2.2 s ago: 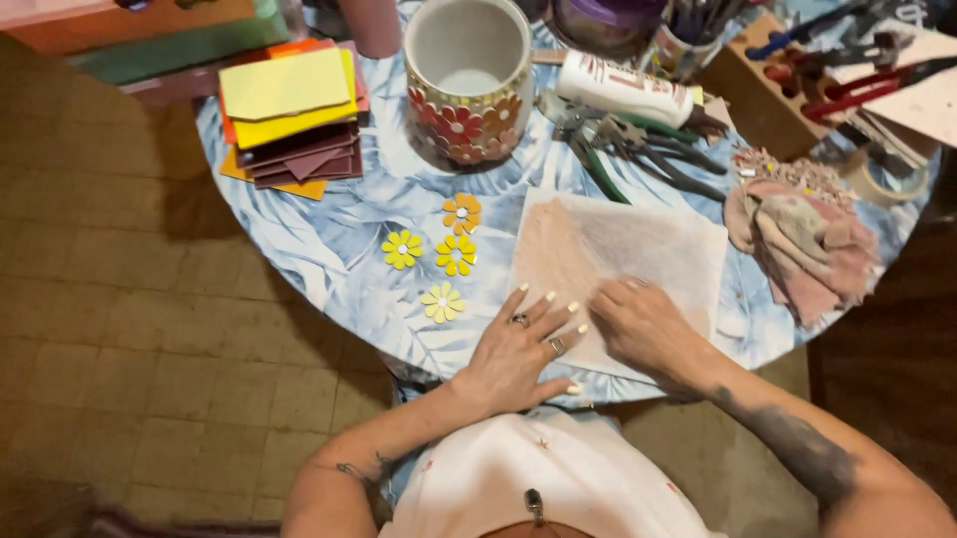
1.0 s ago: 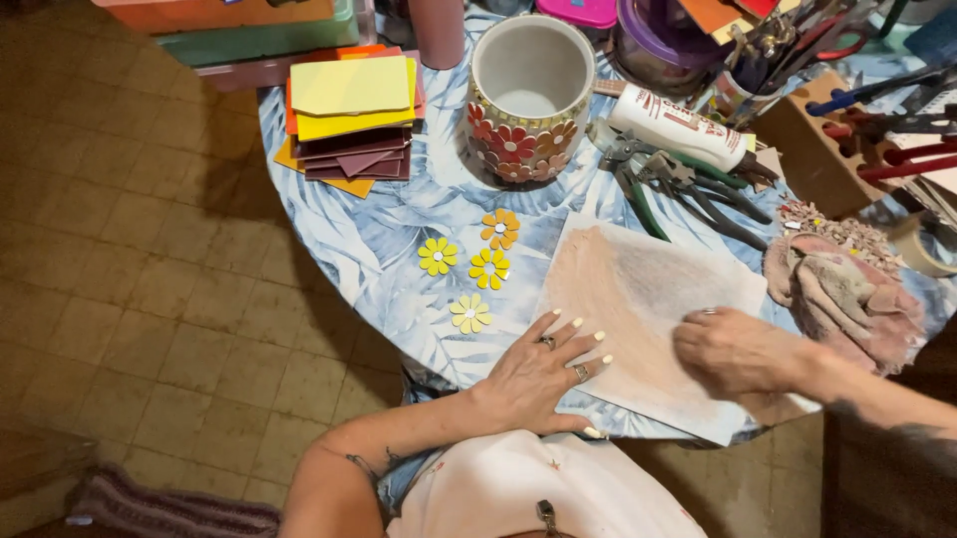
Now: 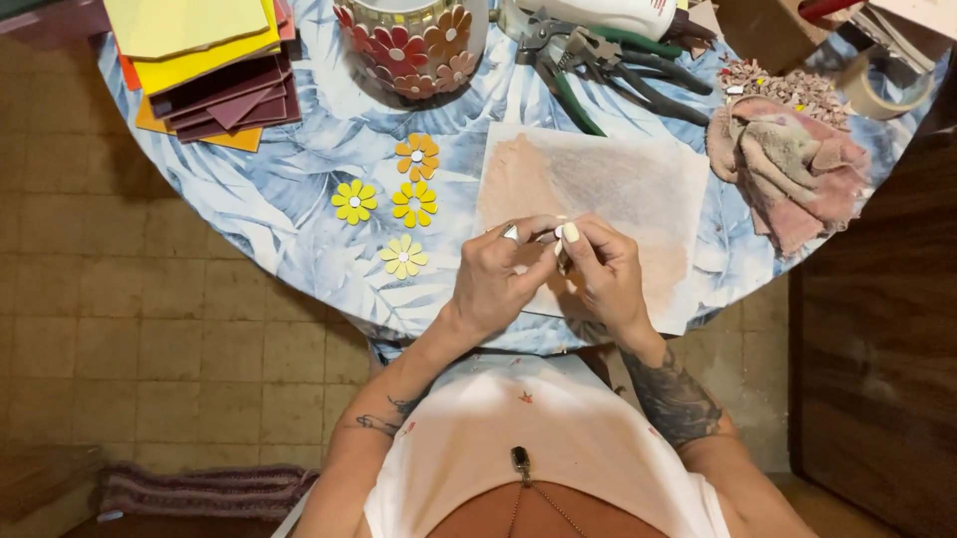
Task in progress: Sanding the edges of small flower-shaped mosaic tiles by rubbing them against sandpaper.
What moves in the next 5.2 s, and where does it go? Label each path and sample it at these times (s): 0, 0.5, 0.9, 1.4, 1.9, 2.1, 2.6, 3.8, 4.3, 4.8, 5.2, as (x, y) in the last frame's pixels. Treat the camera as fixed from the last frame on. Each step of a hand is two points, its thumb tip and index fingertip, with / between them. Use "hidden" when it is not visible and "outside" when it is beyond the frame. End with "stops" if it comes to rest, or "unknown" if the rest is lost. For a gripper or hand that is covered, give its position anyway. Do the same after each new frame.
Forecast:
small round white mosaic tile: (559, 232) hidden hidden hidden (551, 261) (551, 262) (547, 267) hidden hidden (560, 269) (556, 276)
left hand: (561, 243)/(559, 224) (567, 286)/(559, 259) (554, 326)/(554, 273) (555, 334)/(560, 274) (543, 278)/(552, 250) (541, 280)/(553, 250) (543, 281)/(557, 247) (543, 322)/(547, 282) (552, 310)/(552, 266) (557, 283)/(565, 256) (551, 289)/(564, 257)
right hand: (559, 227)/(552, 259) (602, 250)/(618, 258) (544, 223)/(550, 223) (632, 286)/(638, 281) (555, 259)/(556, 284) (552, 258)/(555, 291) (553, 262)/(550, 294) (522, 166)/(534, 176) (626, 260)/(639, 262) (566, 262)/(550, 283) (561, 273)/(554, 298)

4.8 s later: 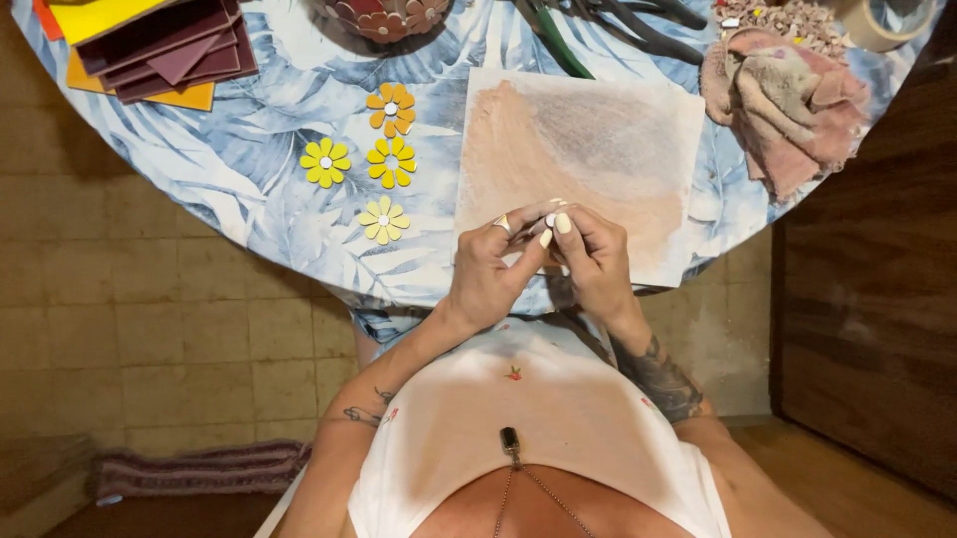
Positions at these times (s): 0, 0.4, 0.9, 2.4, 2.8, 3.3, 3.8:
small round white mosaic tile: (550, 220) (546, 228) (542, 231) hidden hidden (544, 202) (540, 201)
left hand: (548, 235)/(555, 205) (541, 242)/(554, 206) (540, 244)/(554, 215) (535, 277)/(536, 233) (541, 279)/(536, 235) (532, 228)/(542, 187) (533, 215)/(540, 182)
right hand: (556, 211)/(539, 235) (551, 224)/(544, 252) (559, 250)/(535, 249) (533, 111)/(549, 132) (588, 223)/(598, 216) (547, 201)/(554, 231) (553, 192)/(554, 231)

